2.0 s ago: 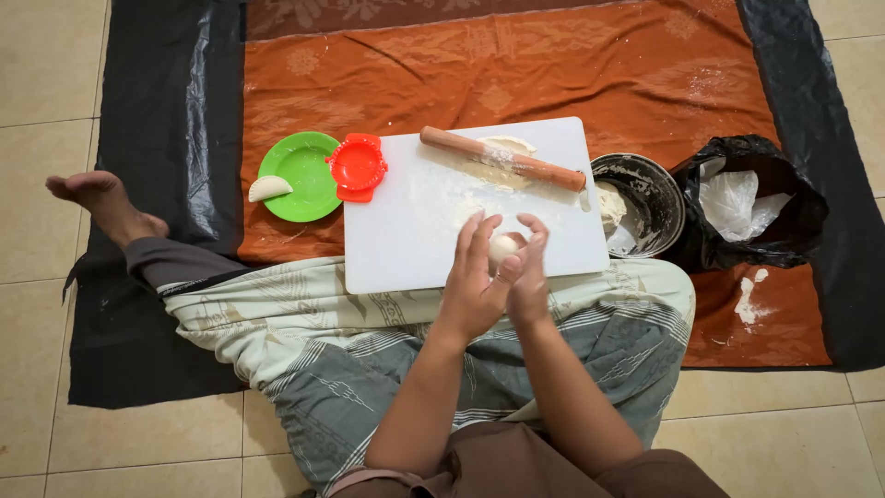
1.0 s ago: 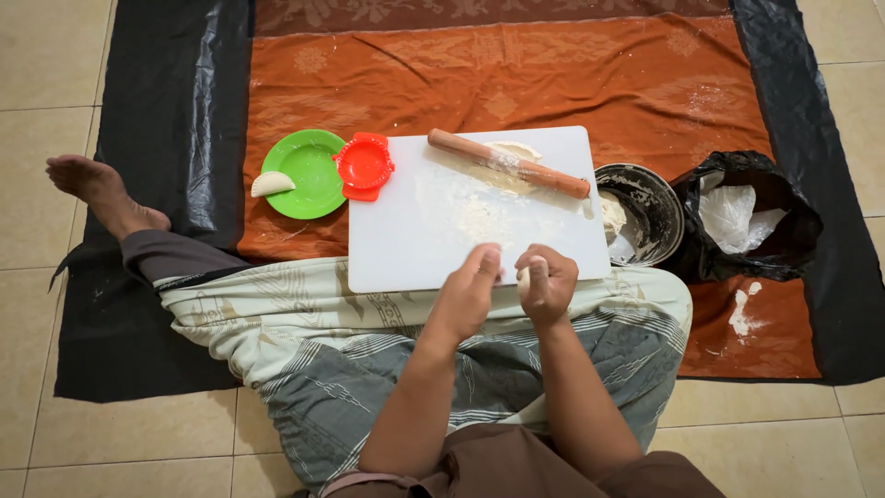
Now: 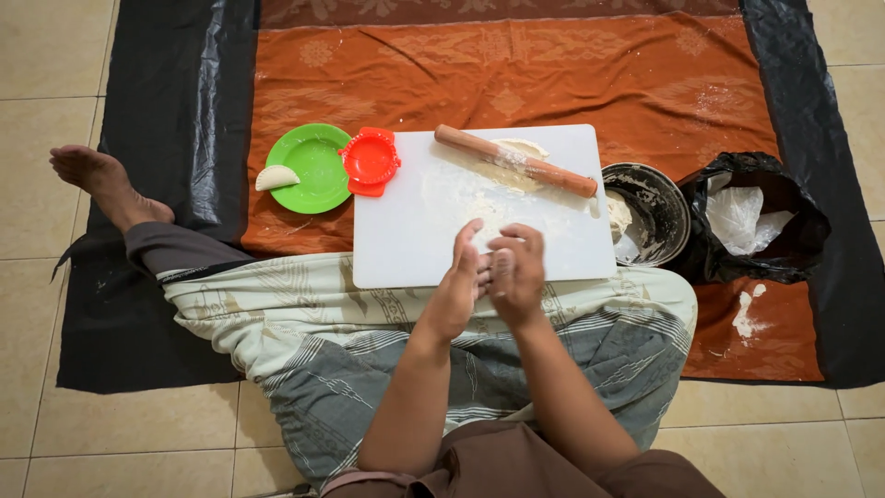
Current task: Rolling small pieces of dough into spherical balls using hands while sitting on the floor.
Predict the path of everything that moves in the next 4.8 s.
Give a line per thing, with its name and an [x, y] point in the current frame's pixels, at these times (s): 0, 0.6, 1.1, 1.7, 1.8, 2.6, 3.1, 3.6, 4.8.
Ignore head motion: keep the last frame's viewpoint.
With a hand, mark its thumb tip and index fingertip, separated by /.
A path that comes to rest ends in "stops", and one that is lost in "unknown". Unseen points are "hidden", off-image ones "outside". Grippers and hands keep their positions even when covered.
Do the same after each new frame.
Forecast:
small white dough ball: [459, 246] [470, 241] [479, 264] [509, 246] [475, 244] [547, 260] [456, 255] hidden hidden
left hand: [469, 235]/[486, 215] [479, 237]/[469, 216] [470, 232]/[476, 221] [504, 251]/[497, 221] [496, 244]/[480, 216] [501, 253]/[502, 239] [440, 231]/[459, 241] [485, 245]/[479, 223] [467, 237]/[488, 221]
right hand: [505, 252]/[488, 244] [512, 264]/[495, 224] [480, 269]/[463, 245] [546, 239]/[532, 215] [520, 263]/[498, 219] [521, 241]/[536, 259] [509, 262]/[477, 225] [501, 252]/[482, 251] [495, 253]/[487, 236]

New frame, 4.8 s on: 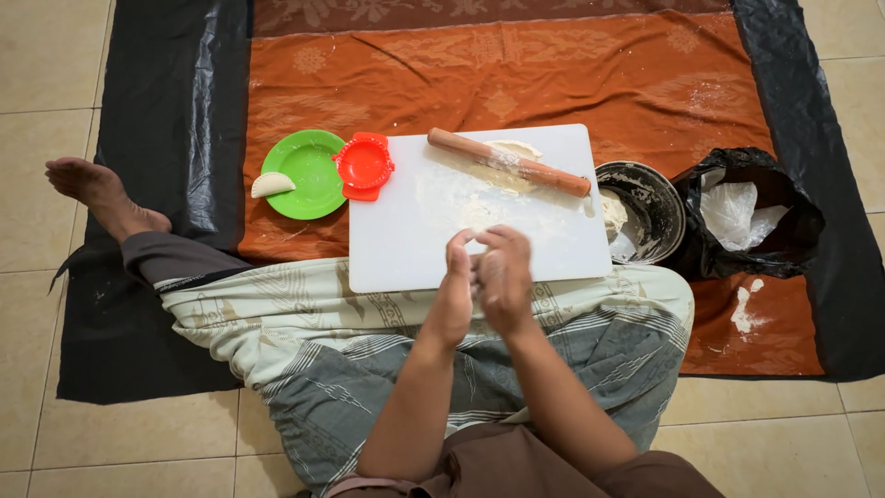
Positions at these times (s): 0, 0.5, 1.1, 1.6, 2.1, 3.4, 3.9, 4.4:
small white dough ball: hidden [509, 261] [455, 264] [528, 258] [433, 261] [441, 258] [500, 261] [494, 255]
left hand: [459, 238]/[481, 221] [493, 253]/[488, 229] [430, 237]/[452, 239] [482, 247]/[483, 230] [449, 236]/[455, 255] [425, 230]/[441, 250] [473, 251]/[481, 230] [484, 246]/[469, 221]
right hand: [488, 253]/[480, 237] [521, 236]/[522, 235] [482, 270]/[463, 241] [522, 237]/[520, 241] [486, 265]/[467, 251] [488, 275]/[461, 256] [510, 244]/[496, 246] [522, 239]/[514, 221]

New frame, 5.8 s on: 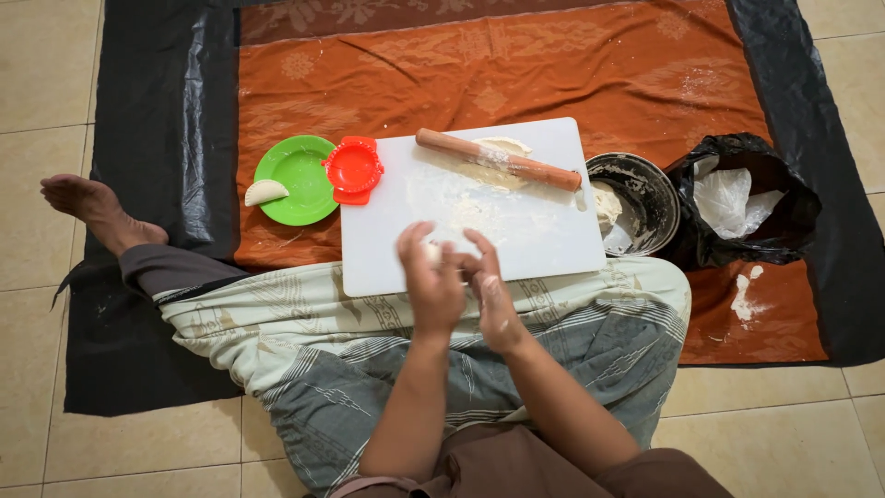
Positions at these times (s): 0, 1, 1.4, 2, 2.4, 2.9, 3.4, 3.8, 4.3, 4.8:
small white dough ball: [433, 253] [509, 259] [438, 265] [516, 263] [451, 247] [476, 250] [501, 253] [429, 267] [529, 262] [439, 268]
left hand: [450, 243]/[434, 225] [480, 250]/[471, 231] [424, 235]/[437, 253] [470, 251]/[474, 239] [467, 244]/[452, 222] [473, 246]/[467, 230] [498, 259]/[489, 231] [407, 241]/[428, 262] [460, 249]/[473, 237] [422, 238]/[424, 230]
right hand: [494, 274]/[459, 230] [503, 244]/[508, 239] [492, 264]/[456, 246] [486, 254]/[499, 261] [496, 270]/[467, 222] [479, 260]/[457, 250] [539, 235]/[508, 225] [477, 267]/[455, 253] [510, 243]/[515, 278] [477, 271]/[444, 249]

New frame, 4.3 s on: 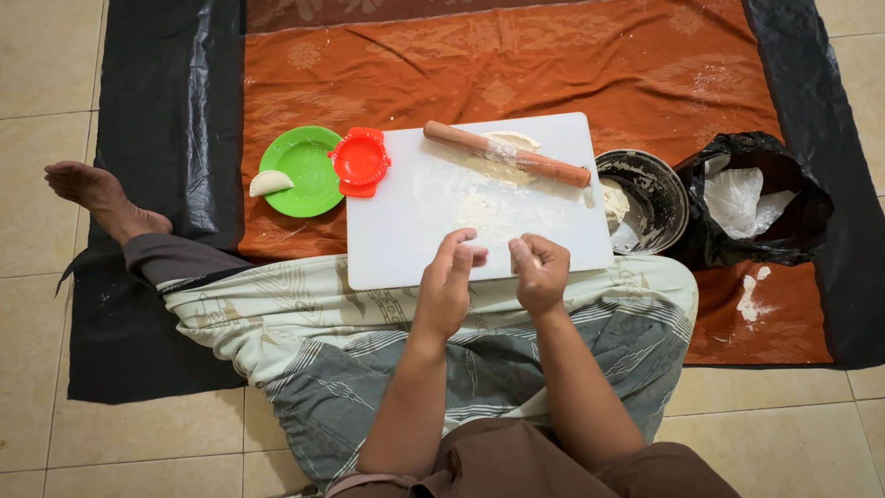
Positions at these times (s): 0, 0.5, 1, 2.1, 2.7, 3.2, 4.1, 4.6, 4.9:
small white dough ball: [534, 259] [443, 263] hidden [449, 268] [512, 263] [431, 248] [512, 267] [423, 249] [417, 263]
left hand: [465, 245]/[478, 232] [427, 233]/[429, 225] [456, 235]/[459, 219] [445, 235]/[452, 252] [467, 243]/[474, 236] [441, 230]/[437, 221] [475, 246]/[469, 234] [435, 238]/[437, 231] [422, 233]/[434, 248]
right hand: [514, 239]/[519, 275] [482, 268]/[448, 245] [503, 245]/[484, 239] [467, 279]/[449, 258] [475, 260]/[512, 249] [489, 263]/[468, 215] [480, 260]/[497, 267] [491, 276]/[463, 222] [477, 261]/[470, 253]

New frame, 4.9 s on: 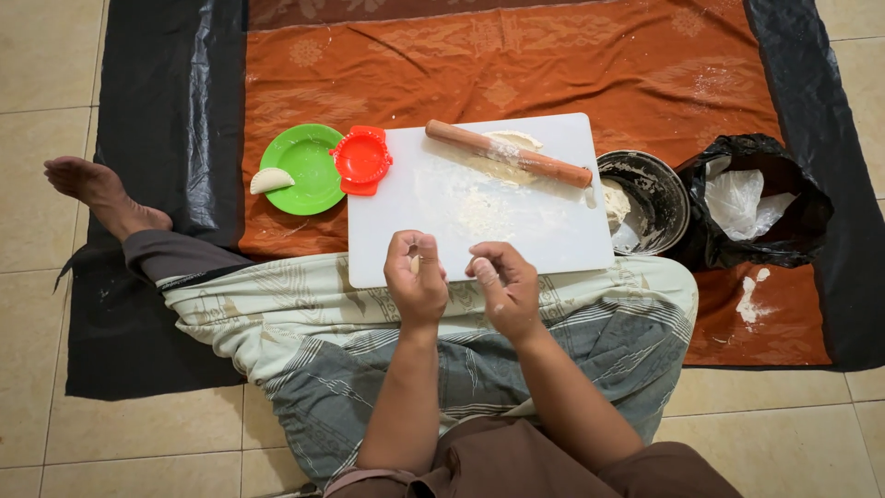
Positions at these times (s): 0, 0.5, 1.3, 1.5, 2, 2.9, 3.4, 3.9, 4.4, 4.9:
small white dough ball: [416, 263] [455, 276] [431, 270] [440, 269] [442, 274] [464, 250] [462, 251] [479, 271] [440, 254] [432, 262]
small scrap of white dough: hidden hidden hidden hidden hidden hidden hidden [503, 269] [630, 205] [609, 190]
left hand: [422, 233]/[434, 248] [444, 235]/[461, 232] [402, 225]/[420, 235] [419, 227]/[443, 234] [447, 243]/[427, 226] [482, 246]/[469, 215] [465, 239]/[459, 216] [489, 278]/[497, 255] [464, 255]/[462, 243] [432, 237]/[436, 234]
right hand: [476, 262]/[469, 253] [453, 293]/[447, 257] [441, 278]/[445, 267] [449, 278]/[443, 265] [441, 279]/[445, 274] [476, 251]/[483, 236] [474, 270]/[478, 237] [502, 278]/[492, 266] [623, 205]/[633, 196] [609, 205]/[617, 187]

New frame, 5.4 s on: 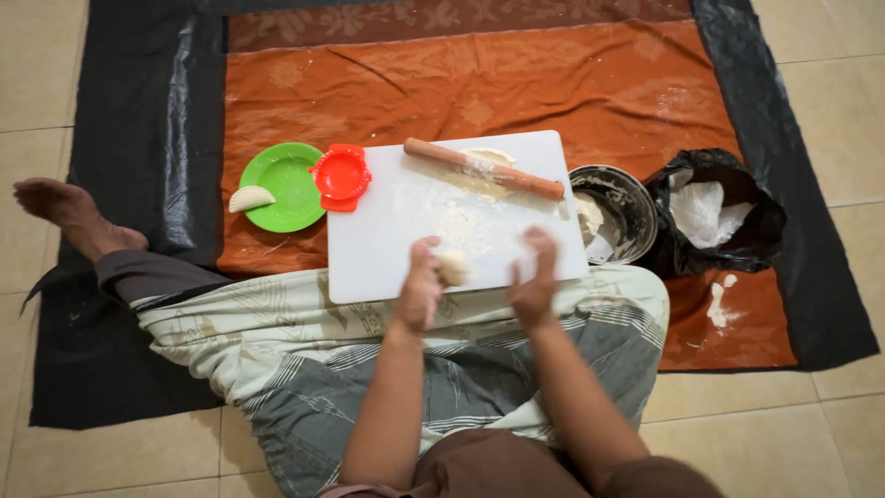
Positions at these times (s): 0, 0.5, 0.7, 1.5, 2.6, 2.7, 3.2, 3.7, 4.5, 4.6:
small white dough ball: [451, 268] [498, 278] [518, 282] [440, 297] [468, 316] [488, 318] [495, 311] [501, 303] [493, 320] [492, 322]
left hand: [418, 248]/[439, 240] [455, 256]/[463, 247] [476, 272]/[482, 263] [418, 273]/[442, 282] [456, 279]/[485, 301] [462, 279]/[492, 301] [493, 321]/[491, 287] [494, 311]/[495, 283] [462, 316]/[476, 281] [500, 329]/[519, 297]
right hand: [510, 262]/[519, 238] [491, 265]/[474, 278] [500, 264]/[500, 276] [494, 320]/[471, 279] [480, 332]/[479, 309] [482, 330]/[480, 305] [517, 315]/[523, 311] [535, 284]/[522, 257] [494, 325]/[481, 314] [496, 314]/[492, 311]

